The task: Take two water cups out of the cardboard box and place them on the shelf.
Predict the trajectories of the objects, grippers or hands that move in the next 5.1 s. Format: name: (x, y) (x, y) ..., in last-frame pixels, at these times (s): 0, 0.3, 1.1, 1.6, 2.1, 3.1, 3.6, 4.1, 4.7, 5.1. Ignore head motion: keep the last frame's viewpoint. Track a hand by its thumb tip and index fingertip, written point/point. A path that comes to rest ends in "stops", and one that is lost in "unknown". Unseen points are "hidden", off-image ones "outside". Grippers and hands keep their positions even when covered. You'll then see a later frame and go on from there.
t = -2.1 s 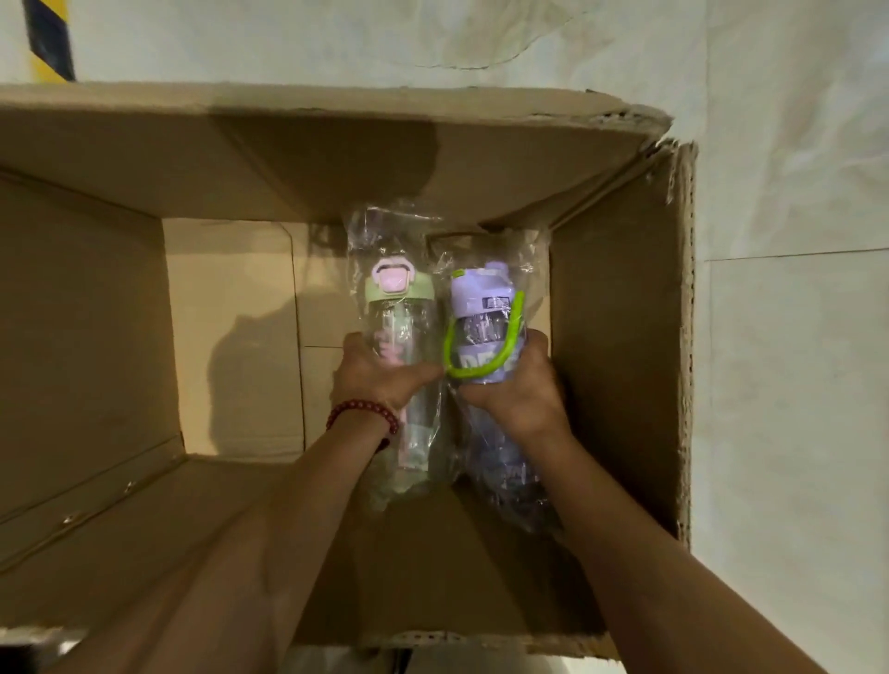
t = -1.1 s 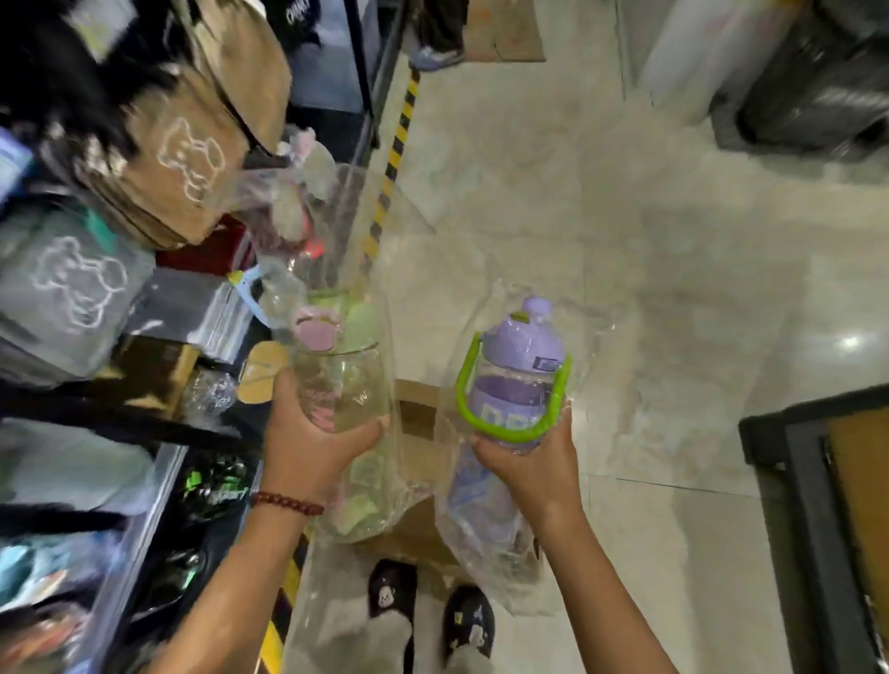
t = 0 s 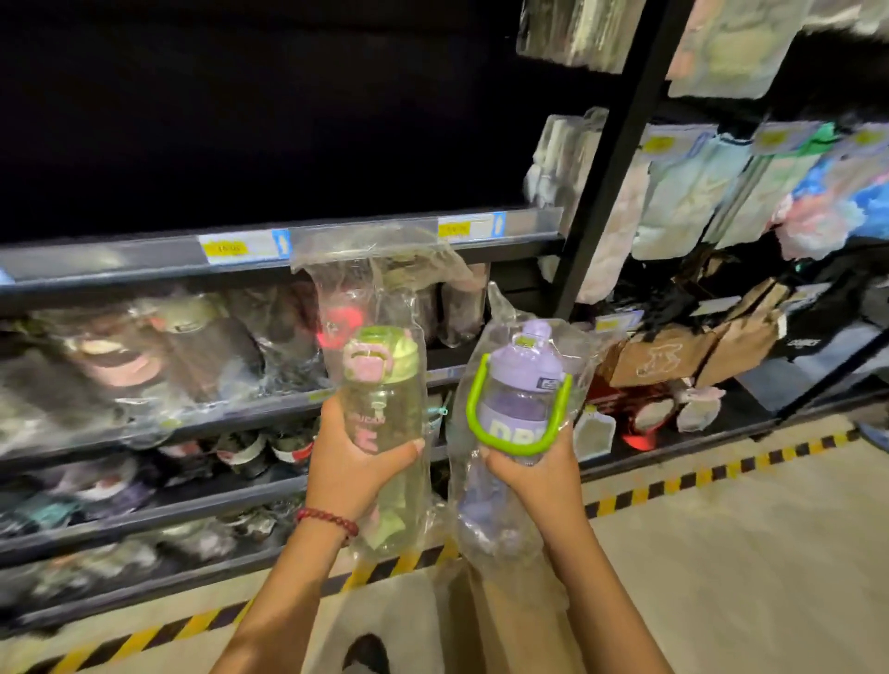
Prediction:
clear bottle with pale green and pink lid: (386, 431) (377, 395) (396, 350) (418, 341) (422, 334) (413, 318) (414, 322) (416, 323) (425, 325) (423, 324)
purple bottle with lime green handle: (511, 435) (482, 393) (474, 347) (492, 326) (494, 318) (487, 310) (478, 319) stops
left hand: (422, 440)/(366, 387) (415, 407)/(375, 362) (425, 364)/(388, 326) (442, 342)/(389, 313) (446, 337)/(383, 326) (441, 317)/(411, 324) (438, 331)/(420, 334) (438, 334)/(407, 334) (445, 345)/(408, 334) (443, 345)/(410, 330)
right hand: (479, 450)/(525, 404) (451, 407)/(496, 373) (451, 350)/(494, 326) (474, 321)/(504, 298) (478, 311)/(517, 289) (472, 308)/(510, 287) (459, 322)/(492, 301) (449, 324)/(469, 315) (462, 342)/(474, 324) (469, 347)/(474, 323)

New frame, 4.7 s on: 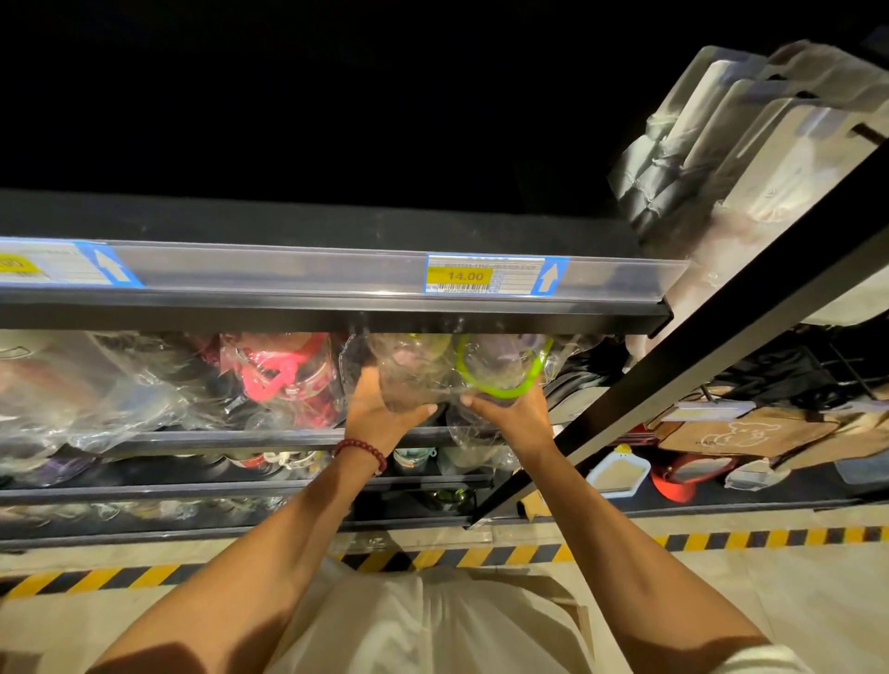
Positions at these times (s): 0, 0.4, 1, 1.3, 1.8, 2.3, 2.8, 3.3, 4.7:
left hand: (435, 410)/(390, 373) (434, 404)/(394, 366) (428, 416)/(391, 372) (387, 464)/(355, 407) outside unknown
right hand: (463, 404)/(490, 371) (474, 407)/(489, 370) (477, 415)/(518, 366) (473, 456)/(499, 412) outside outside outside unknown

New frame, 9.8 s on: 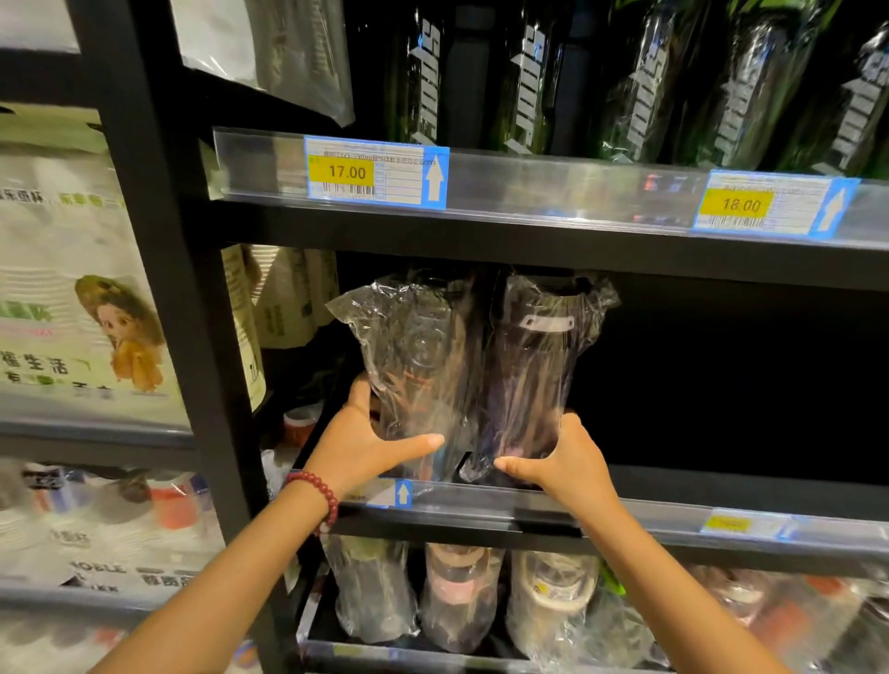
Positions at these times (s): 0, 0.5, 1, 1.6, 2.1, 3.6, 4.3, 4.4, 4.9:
smoky gray bottle with dark lid: (421, 378) (435, 372) (438, 374) (422, 372) (395, 355) (434, 377) stops
dark purple bottle with black lid: (531, 381) (532, 379) (532, 379) (528, 379) (488, 359) (495, 370) stops
left hand: (442, 434)/(368, 369) (479, 421)/(385, 363) (451, 428)/(405, 398) (443, 443)/(415, 391) (411, 410)/(381, 392) (397, 637)/(370, 560) outside outside unknown
right hand: (493, 457)/(539, 424) (494, 458)/(536, 419) (495, 458)/(538, 419) (498, 458)/(535, 424) (469, 429)/(511, 433) (485, 613)/(478, 543) outside outside unknown

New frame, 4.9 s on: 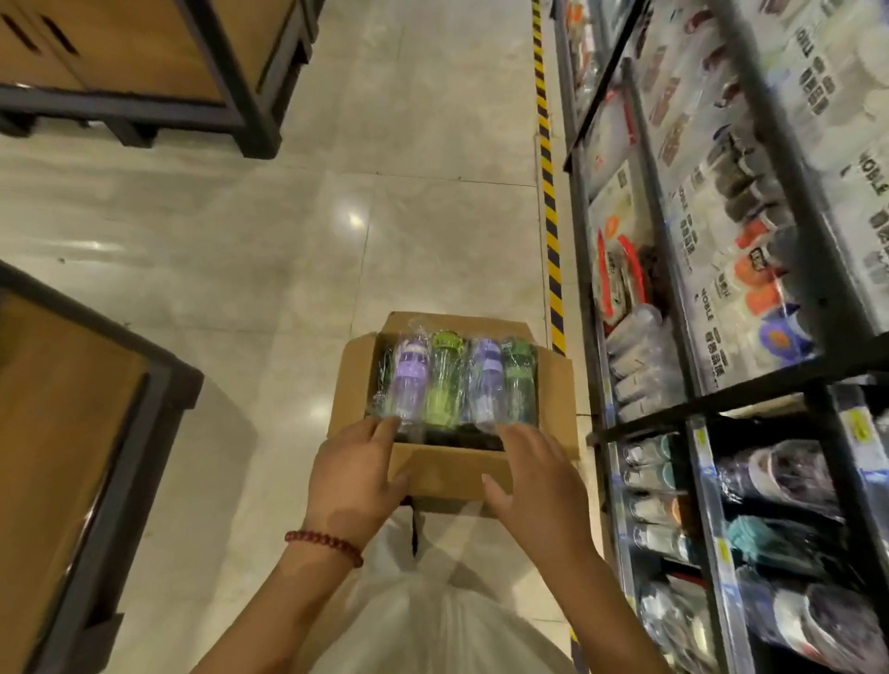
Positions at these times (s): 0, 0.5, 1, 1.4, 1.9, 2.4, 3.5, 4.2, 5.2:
clear bottle with patterned lilac band: (407, 381) (407, 381) (410, 380) (408, 378) (441, 286) (668, 55) outside outside outside
clear bottle with lavender band and blue label: (486, 382) (486, 382) (490, 383) (488, 381) (514, 300) (822, 133) hidden hidden hidden
left hand: (412, 471)/(402, 419) (418, 381)/(407, 365) (428, 389)/(402, 382) (425, 383)/(396, 378) (461, 302)/(437, 277) (689, 81)/(662, 44) unknown
right hand: (482, 488)/(492, 440) (483, 379)/(492, 360) (466, 392)/(505, 388) (475, 391)/(496, 384) (491, 311)/(518, 299) (728, 155)/(795, 141) unknown

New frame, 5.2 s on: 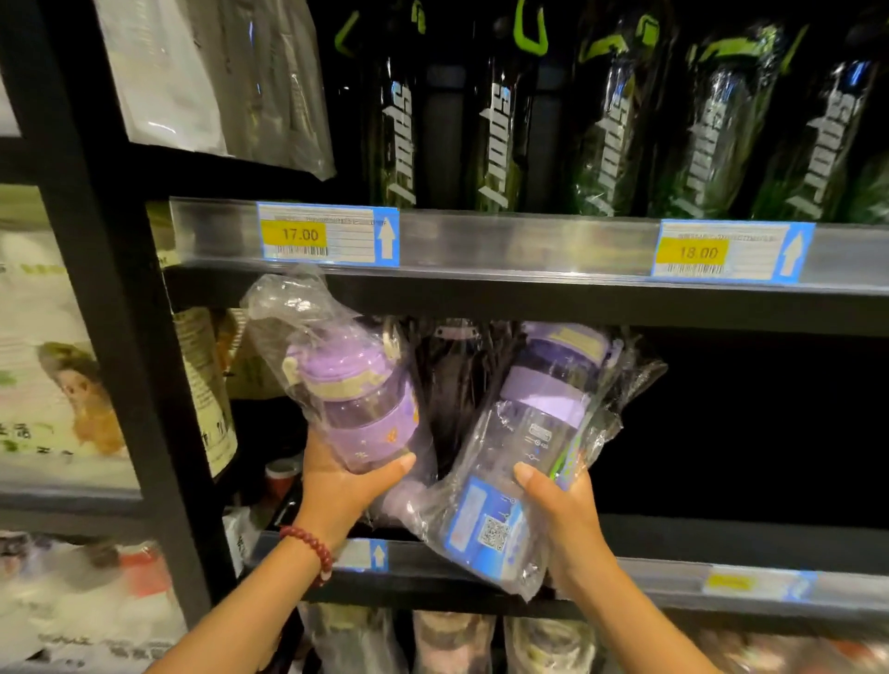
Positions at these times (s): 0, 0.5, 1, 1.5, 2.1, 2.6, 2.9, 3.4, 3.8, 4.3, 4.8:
clear bottle with patterned lilac band: (367, 424) (359, 436) (359, 437) (369, 439) (368, 435) (370, 432) (366, 430) (347, 430) (347, 430) hidden hidden
clear bottle with lavender band and blue label: (528, 447) (525, 427) (465, 433) (468, 431) (476, 426) (469, 421) (458, 420) (428, 408) (428, 408) hidden hidden
left hand: (410, 460)/(364, 409) (391, 481)/(350, 411) (392, 478)/(342, 408) (403, 508)/(350, 426) (384, 502)/(341, 437) (388, 502)/(347, 436) (391, 499)/(346, 437) (413, 579)/(354, 508) outside unknown
right hand: (508, 476)/(512, 435) (479, 450)/(499, 423) (429, 508)/(459, 436) (461, 506)/(471, 454) (454, 520)/(472, 482) (449, 515)/(468, 479) (453, 512)/(474, 484) (535, 607)/(528, 545) outside unknown

